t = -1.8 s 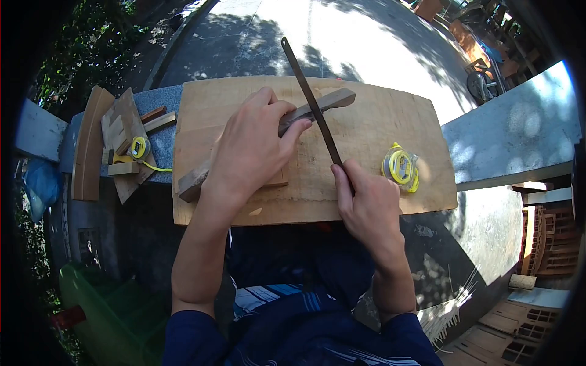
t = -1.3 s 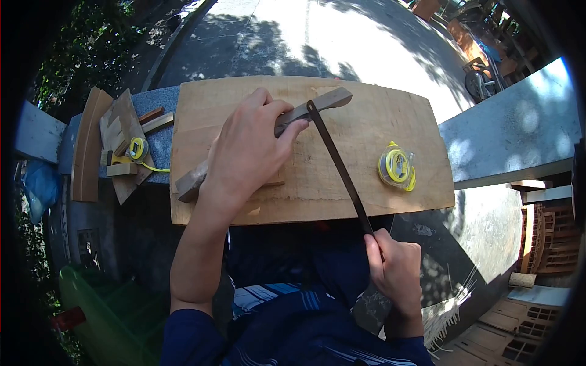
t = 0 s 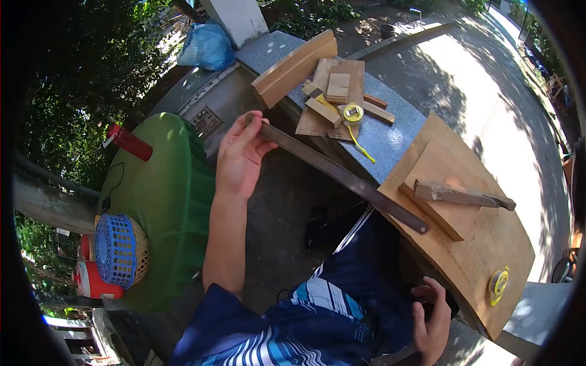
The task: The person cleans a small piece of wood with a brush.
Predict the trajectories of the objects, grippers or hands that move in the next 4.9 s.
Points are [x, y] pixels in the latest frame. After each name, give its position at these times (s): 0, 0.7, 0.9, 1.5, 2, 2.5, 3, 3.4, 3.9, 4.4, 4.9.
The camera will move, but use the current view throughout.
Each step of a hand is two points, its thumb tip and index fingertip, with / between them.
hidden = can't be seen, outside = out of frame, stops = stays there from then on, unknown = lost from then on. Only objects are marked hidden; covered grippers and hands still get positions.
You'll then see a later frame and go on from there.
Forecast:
long grey-brown wooden stick: [467, 198] [467, 198] [467, 198] [467, 198] [467, 198] [467, 198] [476, 192] [468, 186] [473, 196] [462, 178] [462, 176]
orange-handled paintbrush: hidden hidden hidden hidden [513, 299] [513, 299] [512, 277] [525, 310] [533, 251] [503, 252] [510, 218]
left hand: [247, 120]/[254, 115] [253, 79]/[260, 82] [260, 68]/[271, 78] [280, 73]/[278, 65] [328, 153]/[326, 135] [419, 202]/[423, 168] [472, 226]/[481, 203] [465, 200]/[466, 185] [465, 202]/[467, 190] [452, 184]/[452, 173] [452, 186]/[452, 177]
right hand: [414, 301]/[422, 281] [416, 321]/[420, 314] [422, 321]/[424, 314] [464, 330]/[467, 329] [503, 341]/[504, 342] [504, 304]/[506, 302] [502, 280]/[507, 279] [518, 309]/[520, 308] [523, 251]/[526, 242] [495, 252]/[496, 243] [510, 214]/[510, 209]

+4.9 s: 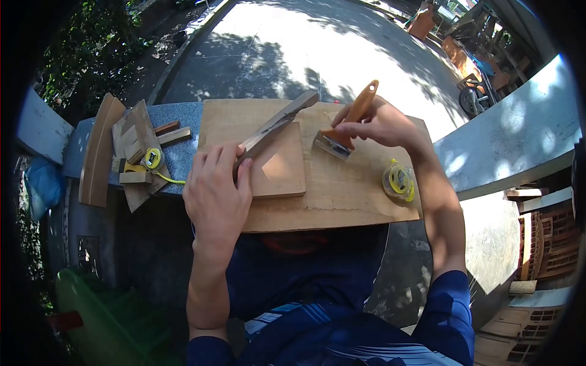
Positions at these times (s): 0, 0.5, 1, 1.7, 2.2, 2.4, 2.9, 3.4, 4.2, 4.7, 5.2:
long grey-brown wooden stick: [266, 132] [268, 130] [266, 129] [271, 142] [272, 150] [277, 148] [292, 137] [284, 144] [303, 147] [282, 159] [259, 161]
orange-handled paintbrush: [347, 125] [362, 97] [365, 112] [357, 153] [363, 137] [372, 146] [335, 183] [307, 194] [326, 194] [369, 166] [308, 207]
left hand: [245, 161]/[238, 153] [259, 161]/[240, 152] [266, 160]/[240, 154] [266, 164]/[251, 161] [271, 171]/[253, 162] [268, 170]/[253, 162] [264, 173]/[255, 159] [251, 185]/[250, 156] [261, 183]/[266, 159] [222, 201]/[213, 172] [205, 218]/[204, 211]
right hand: [344, 122]/[344, 115] [355, 97]/[353, 99] [362, 103]/[361, 105] [367, 139]/[362, 116] [353, 142]/[355, 130] [363, 146]/[369, 139] [335, 195]/[342, 167] [328, 197]/[328, 178] [331, 204]/[338, 178] [353, 194]/[366, 165] [303, 224]/[310, 192]

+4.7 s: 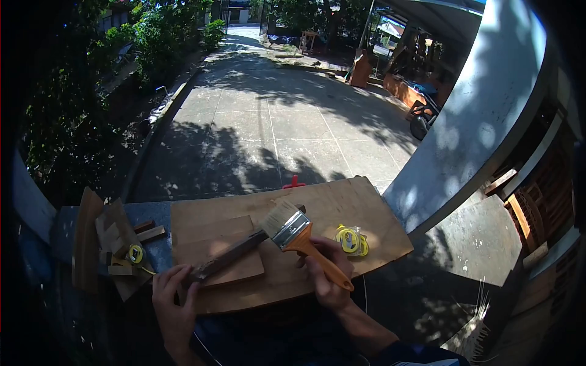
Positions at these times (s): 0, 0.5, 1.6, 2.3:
long grey-brown wooden stick: [243, 248] [223, 253] [255, 259] [239, 272]
orange-handled paintbrush: [302, 242] [259, 284] [262, 304] [290, 271]
left hand: [198, 288]/[187, 267] [187, 303]/[186, 297] [204, 308]/[200, 301] [210, 302]/[201, 286]
right hand: [299, 266]/[304, 240] [261, 298]/[259, 273] [274, 309]/[265, 291] [295, 276]/[290, 266]

